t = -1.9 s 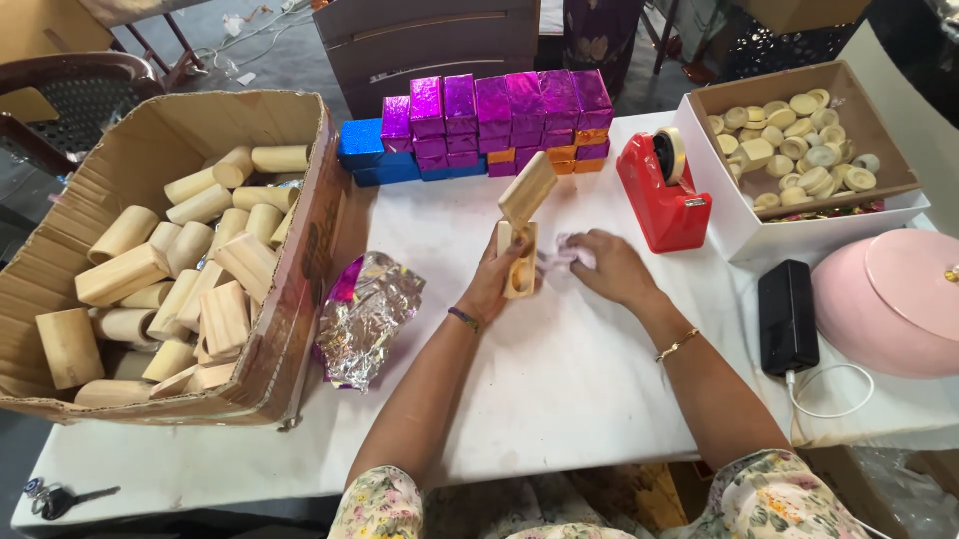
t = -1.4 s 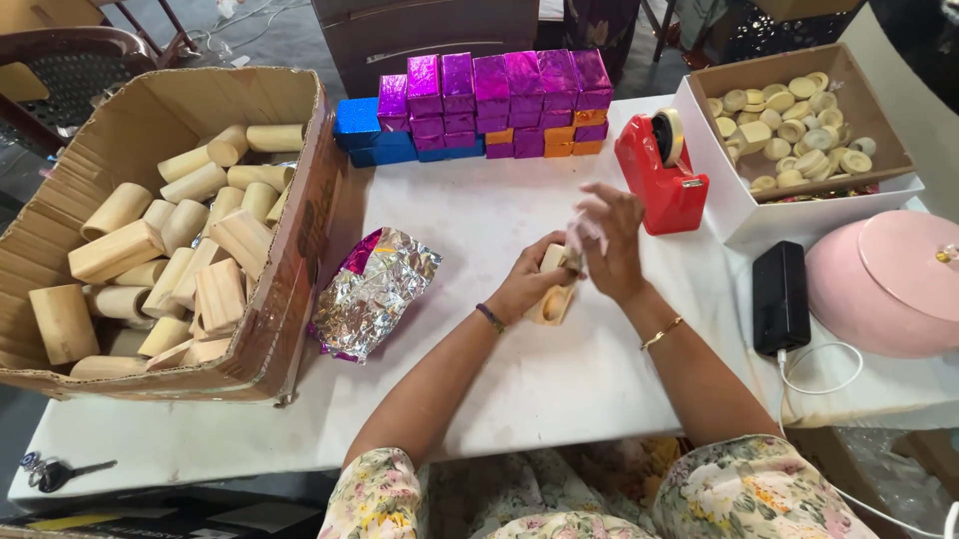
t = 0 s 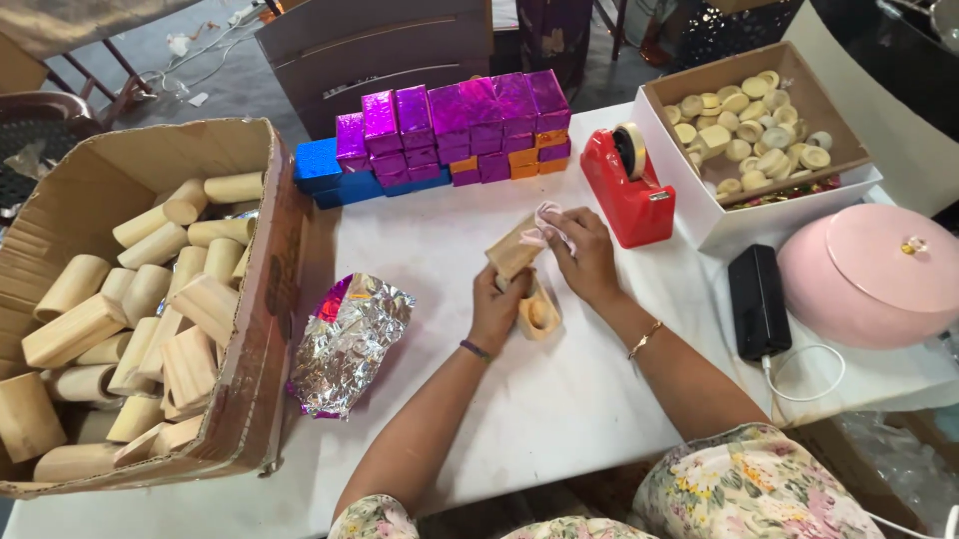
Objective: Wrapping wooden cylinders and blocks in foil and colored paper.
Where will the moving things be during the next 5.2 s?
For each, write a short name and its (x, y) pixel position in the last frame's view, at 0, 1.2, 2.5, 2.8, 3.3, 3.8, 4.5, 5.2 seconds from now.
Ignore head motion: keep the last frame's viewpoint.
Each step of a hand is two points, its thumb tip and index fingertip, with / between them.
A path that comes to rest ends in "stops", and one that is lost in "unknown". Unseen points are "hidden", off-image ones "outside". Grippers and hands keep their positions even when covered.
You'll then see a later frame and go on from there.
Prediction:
wooden box with swivel lid: (526, 279) (534, 276) (513, 263) (538, 285) (559, 329) (560, 330) (555, 341) (556, 340)
pale pink cloth: (544, 226) (533, 240) (557, 251) (542, 277) (547, 269) (551, 260) (533, 287) (533, 282)
left hand: (529, 272)/(532, 261) (539, 288)/(542, 272) (517, 269)/(521, 262) (540, 282)/(542, 272) (566, 313)/(563, 284) (566, 321)/(571, 302) (564, 316)/(568, 300) (560, 309)/(565, 302)
right hand: (548, 233)/(545, 214) (528, 273)/(505, 253) (571, 266)/(559, 243) (534, 274)/(531, 257) (527, 273)/(506, 244) (540, 258)/(536, 238) (518, 278)/(521, 273) (524, 283)/(524, 278)

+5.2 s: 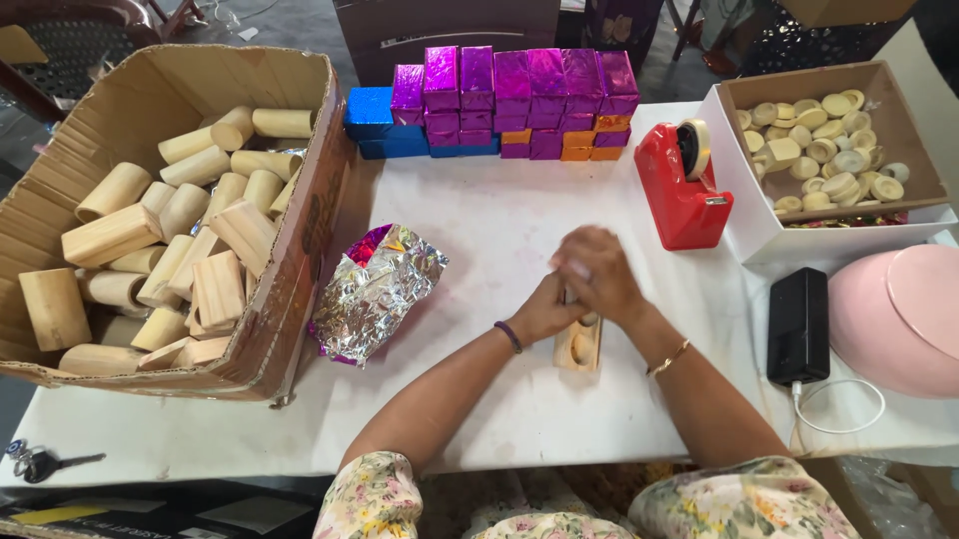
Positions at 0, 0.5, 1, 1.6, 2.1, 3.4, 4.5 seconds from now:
wooden box with swivel lid: (578, 329) (578, 326) (562, 284) (568, 304) (562, 295) (567, 318) (555, 278)
pale pink cloth: (569, 266) (575, 272) (574, 232) (542, 254) (561, 233) (535, 253) (580, 220)
left hand: (589, 300)/(594, 294) (588, 306)/(584, 306) (564, 271)/(573, 259) (564, 285)/(572, 260) (568, 276)/(575, 270) (566, 282)/(574, 260) (541, 232)/(558, 210)
right hand: (560, 266)/(561, 261) (567, 249)/(566, 255) (577, 244)/(572, 220) (552, 266)/(533, 244) (575, 250)/(556, 224) (549, 268)/(527, 247) (586, 238)/(578, 222)

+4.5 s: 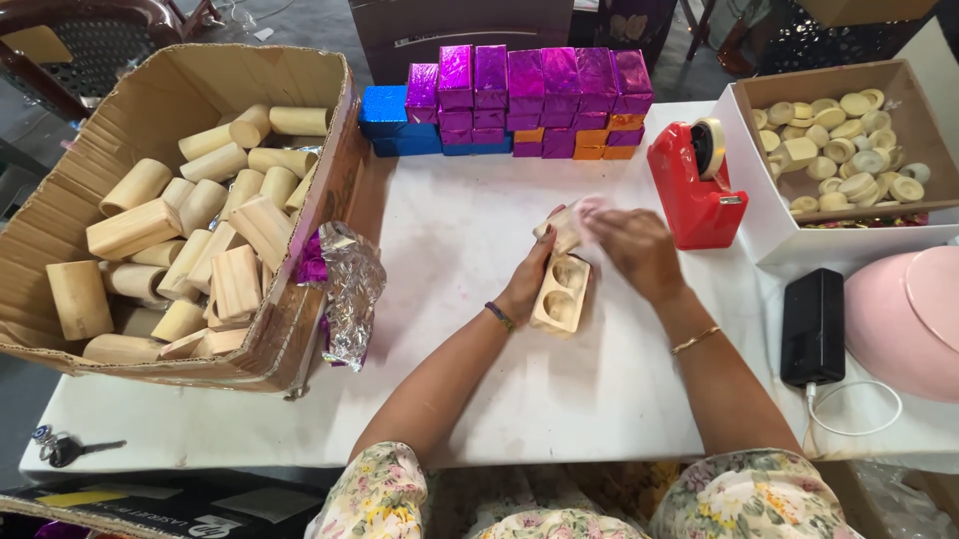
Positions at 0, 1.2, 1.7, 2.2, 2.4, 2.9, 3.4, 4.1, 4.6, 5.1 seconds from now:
wooden box with swivel lid: (563, 275) (564, 304) (561, 311) (565, 312) (565, 311) (571, 301) (556, 285) (534, 288) stops
pale pink cloth: (589, 217) (566, 242) (557, 246) (573, 247) (577, 242) (582, 236) (590, 248) (568, 250) (566, 249) (569, 242)
left hand: (550, 229)/(567, 208) (577, 278)/(579, 269) (573, 284)/(578, 265) (579, 283)/(572, 283) (576, 282)/(571, 283) (581, 274)/(579, 268) (556, 242)/(567, 235) outside outside (586, 216)/(570, 174)
right hand: (595, 235)/(587, 219) (581, 243)/(567, 220) (568, 267)/(552, 254) (572, 254)/(562, 232) (568, 248)/(563, 228) (579, 234)/(574, 219) (581, 263)/(581, 239) (561, 268)/(561, 249) (557, 268)/(554, 243) (557, 265)/(548, 237)

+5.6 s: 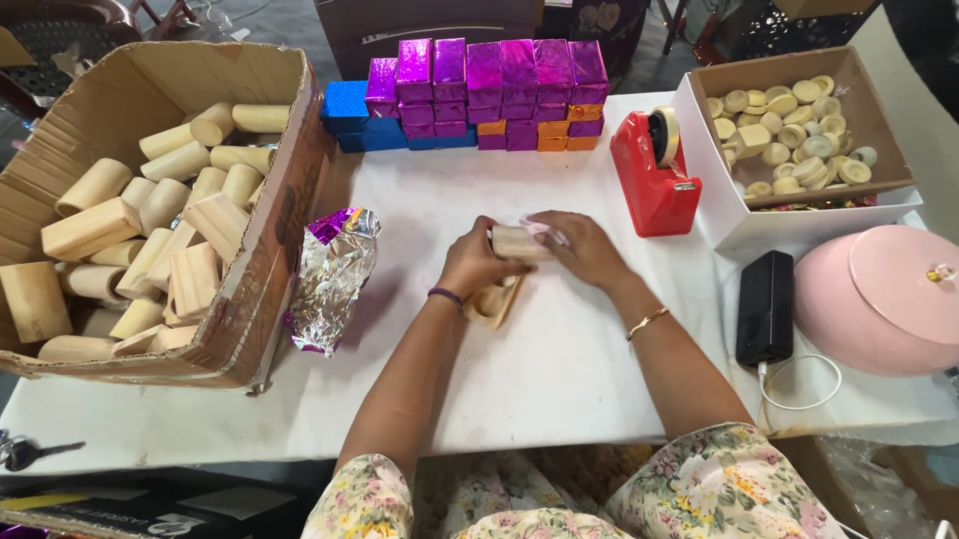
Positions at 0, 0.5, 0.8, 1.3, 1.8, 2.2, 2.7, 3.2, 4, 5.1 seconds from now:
wooden box with swivel lid: (505, 269) (518, 278) (522, 276) (521, 277) (529, 288) (529, 285) (525, 282) (519, 276) (539, 263) (548, 275)
pale pink cloth: (542, 231) (528, 234) (547, 234) (553, 235) (558, 245) (563, 244) (564, 242) (561, 239) (572, 206) (556, 216)
left hand: (532, 273)/(498, 235) (500, 214)/(525, 210) (501, 213)/(528, 213) (507, 218)/(496, 189) (520, 227)/(504, 190) (521, 226)/(508, 190) (510, 222)/(503, 188) (505, 213)/(503, 189) (555, 238)/(529, 223) (533, 234)/(538, 228)
right hand: (536, 239)/(530, 220) (537, 252)/(525, 222) (539, 260)/(528, 225) (546, 262)/(543, 216) (546, 270)/(548, 231) (547, 276)/(549, 228) (546, 273)/(546, 226) (545, 269)/(546, 222) (566, 239)/(560, 186) (557, 235)/(557, 188)

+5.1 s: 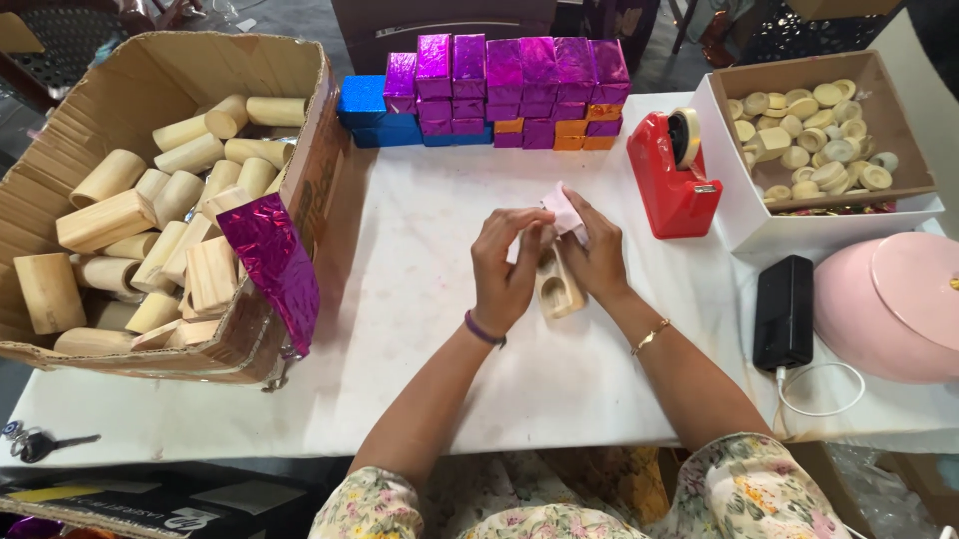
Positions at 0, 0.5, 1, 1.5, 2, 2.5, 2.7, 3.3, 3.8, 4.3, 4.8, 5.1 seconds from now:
wooden box with swivel lid: (556, 273) (551, 261) (541, 261) (560, 260) (527, 256) (511, 252) (520, 262) (533, 273) (542, 279) (526, 266) (522, 267) (544, 290)
pale pink cloth: (563, 213) (564, 208) (556, 206) (584, 210) (560, 218) (551, 222) (548, 220) (569, 221) (572, 233) (560, 241) (554, 247) (585, 221)
right hand: (564, 231)/(566, 184) (565, 222)/(567, 182) (553, 219)/(557, 185) (571, 208)/(571, 198) (575, 215)/(558, 205) (571, 237)/(569, 209) (558, 252)/(544, 230) (569, 244)/(565, 213) (577, 244)/(566, 220) (562, 253)/(552, 233) (558, 259)/(550, 240) (585, 229)/(584, 206)

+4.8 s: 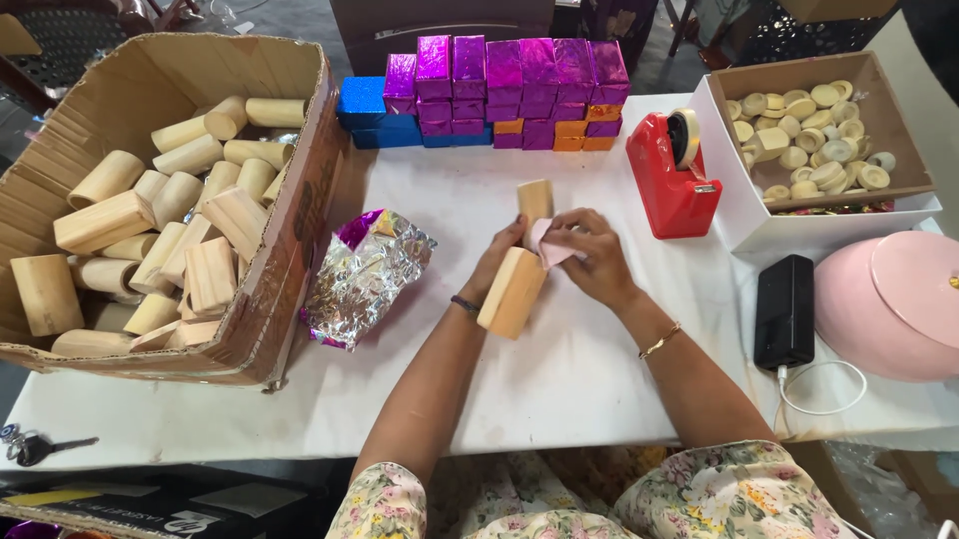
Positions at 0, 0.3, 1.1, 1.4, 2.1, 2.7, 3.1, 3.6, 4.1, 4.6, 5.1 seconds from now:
wooden box with swivel lid: (520, 264) (542, 285) (519, 262) (561, 289) (547, 282) (539, 272) (537, 276) (537, 266) (525, 260) (554, 290) (551, 286)
pale pink cloth: (551, 243) (581, 217) (544, 242) (580, 215) (568, 220) (558, 236) (562, 239) (557, 233) (555, 247) (594, 216) (581, 221)
left hand: (520, 218)/(547, 229) (549, 232)/(573, 243) (516, 217)/(542, 227) (558, 238)/(580, 236) (546, 230)/(571, 233) (535, 225)/(564, 227) (538, 237)/(561, 230) (531, 224)/(557, 231) (520, 220)/(543, 223) (556, 241)/(579, 246) (551, 240)/(574, 235)
right hand: (555, 255)/(547, 236) (581, 225)/(580, 202) (553, 258)/(541, 229) (583, 231)/(584, 199) (580, 239)/(572, 205) (576, 247)/(562, 219) (568, 249)/(560, 222) (574, 244)/(565, 211) (560, 252)/(550, 226) (596, 226)/(594, 200) (579, 237)/(573, 202)

